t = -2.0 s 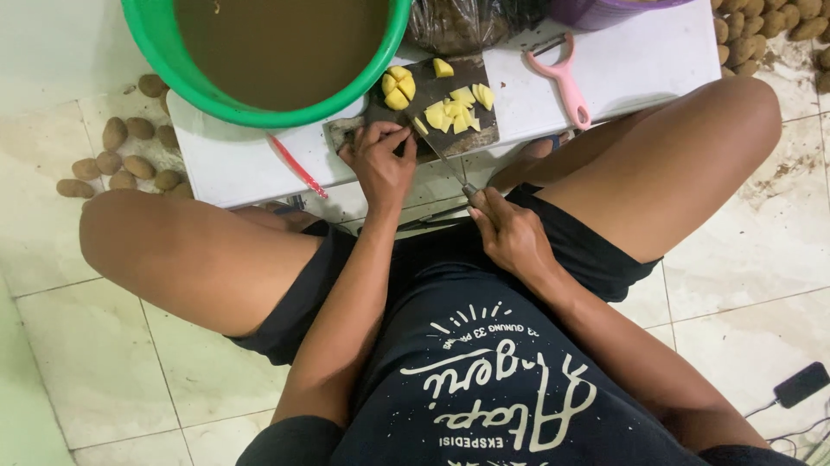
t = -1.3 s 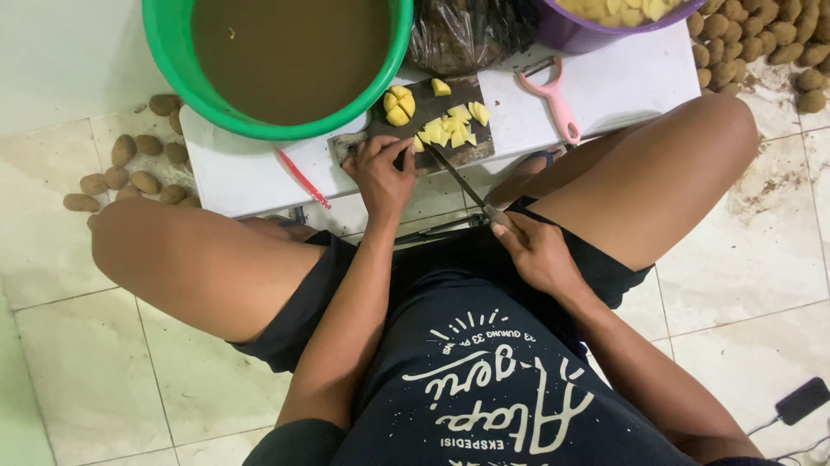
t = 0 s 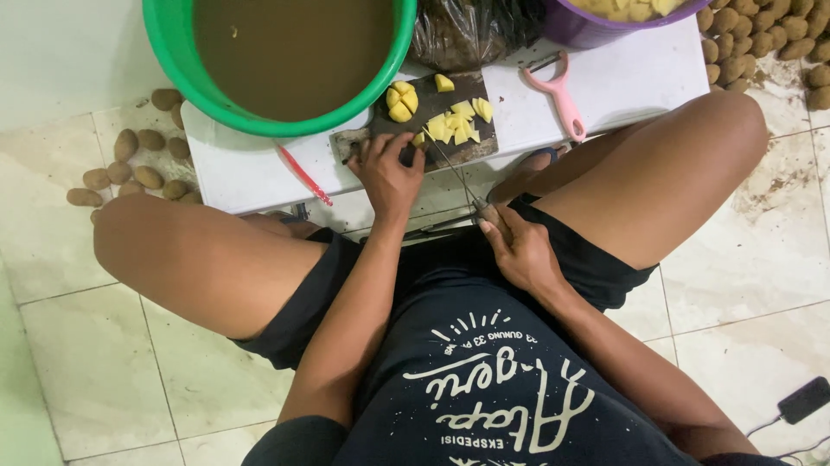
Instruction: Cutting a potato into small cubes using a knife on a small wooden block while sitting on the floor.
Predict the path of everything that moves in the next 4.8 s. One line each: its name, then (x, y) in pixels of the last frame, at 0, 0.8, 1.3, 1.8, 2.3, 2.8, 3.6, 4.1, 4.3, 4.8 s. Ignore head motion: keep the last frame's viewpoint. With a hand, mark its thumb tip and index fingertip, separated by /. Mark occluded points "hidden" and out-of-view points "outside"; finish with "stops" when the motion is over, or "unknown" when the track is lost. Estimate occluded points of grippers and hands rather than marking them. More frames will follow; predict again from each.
kitchen knife: (469, 193) (464, 190) (466, 191) (468, 191) (464, 191) (460, 185) (490, 187) (477, 193) (476, 192) (462, 198)
left hand: (418, 148)/(412, 136) (411, 148)/(411, 142) (410, 146)/(409, 142) (409, 142)/(410, 138) (409, 141)/(410, 136) (410, 140)/(412, 137) (412, 143)/(413, 139) (401, 145)/(405, 135) (415, 147)/(406, 134) (409, 144)/(397, 129)
right hand: (483, 226)/(492, 211) (483, 225)/(490, 206) (478, 227)/(486, 206) (485, 226)/(491, 208) (482, 226)/(488, 207) (474, 214)/(478, 200) (511, 213)/(502, 210) (490, 225)/(497, 210) (490, 226)/(497, 209) (477, 232)/(485, 208)

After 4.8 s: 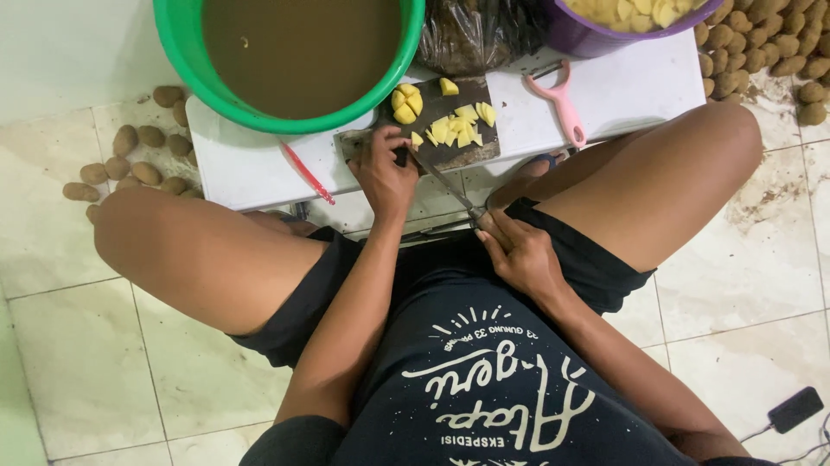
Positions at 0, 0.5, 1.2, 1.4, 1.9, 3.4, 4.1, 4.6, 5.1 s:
kitchen knife: (464, 201) (465, 200) (464, 189) (464, 189) (486, 197) (549, 175) (485, 205) (489, 177) (484, 179)
peeled potato wedge: (447, 87) (447, 87) (447, 87) (447, 87) (447, 87) hidden (402, 154) (416, 158) (418, 154)
pile of potato slices: (460, 127) (460, 127) (460, 127) (460, 127) (460, 127) (460, 127) (460, 127) (474, 121) (478, 115)
left hand: (412, 147)/(401, 132) (411, 145)/(393, 132) (412, 150)/(392, 132) (412, 149)/(393, 132) (410, 150)/(400, 133) (473, 105)/(475, 90) (404, 162)/(404, 146) (418, 166)/(417, 151) (424, 161)/(422, 151)
right hand: (479, 234)/(487, 211) (476, 236)/(486, 211) (472, 220)/(483, 196) (474, 220)/(482, 196) (513, 217)/(508, 212) (558, 211)/(548, 200) (498, 229)/(505, 219) (502, 202)/(508, 196) (497, 202)/(502, 197)

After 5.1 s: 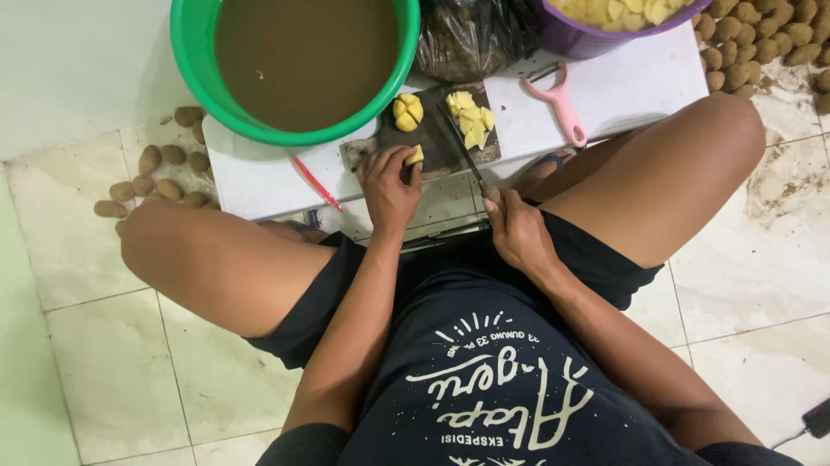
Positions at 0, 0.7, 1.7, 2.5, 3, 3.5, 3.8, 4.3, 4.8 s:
kitchen knife: (479, 177) (471, 191) (470, 194) (467, 187) (461, 184) (480, 197) (492, 210) (475, 200) (469, 202)
peeled potato wedge: (414, 155) (429, 143) (427, 136) (430, 134) (429, 133) (430, 139) stops
left hand: (419, 162)/(416, 152) (427, 155)/(426, 142) (429, 142)/(431, 140) (431, 145)/(431, 140) (434, 145)/(433, 138) (436, 146)/(432, 138) (436, 153)/(435, 145) (437, 158)/(432, 148) (432, 152)/(431, 147)
right hand: (491, 199)/(498, 194) (487, 223)/(492, 215) (479, 222)/(488, 212) (477, 222)/(485, 210) (465, 213)/(474, 207) (489, 223)/(496, 229) (509, 230)/(517, 257) (483, 230)/(489, 225) (475, 226)/(484, 220)

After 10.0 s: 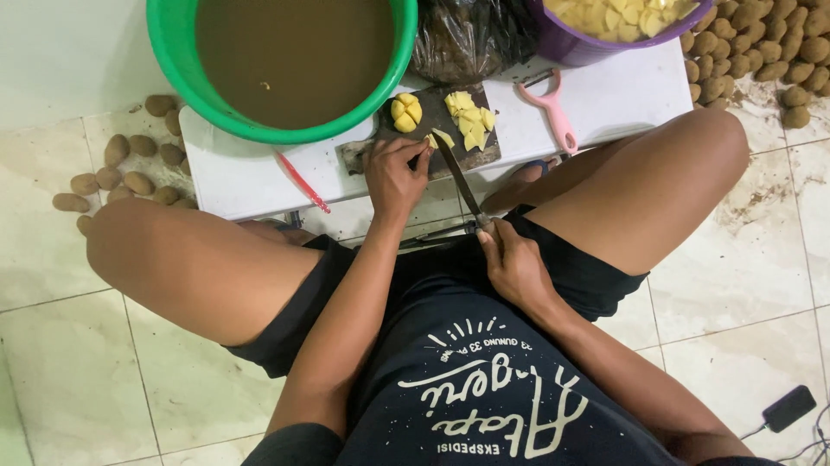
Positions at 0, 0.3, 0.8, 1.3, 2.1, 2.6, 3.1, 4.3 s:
kitchen knife: (473, 206) (470, 205) (463, 201) (466, 205) (473, 210) (470, 207) (459, 196) (471, 208)
right hand: (480, 236)/(487, 227) (478, 233)/(485, 223) (468, 228)/(479, 213) (471, 233)/(481, 220) (479, 240)/(487, 230) (475, 237)/(485, 227) (465, 220)/(475, 206) (478, 237)/(489, 228)

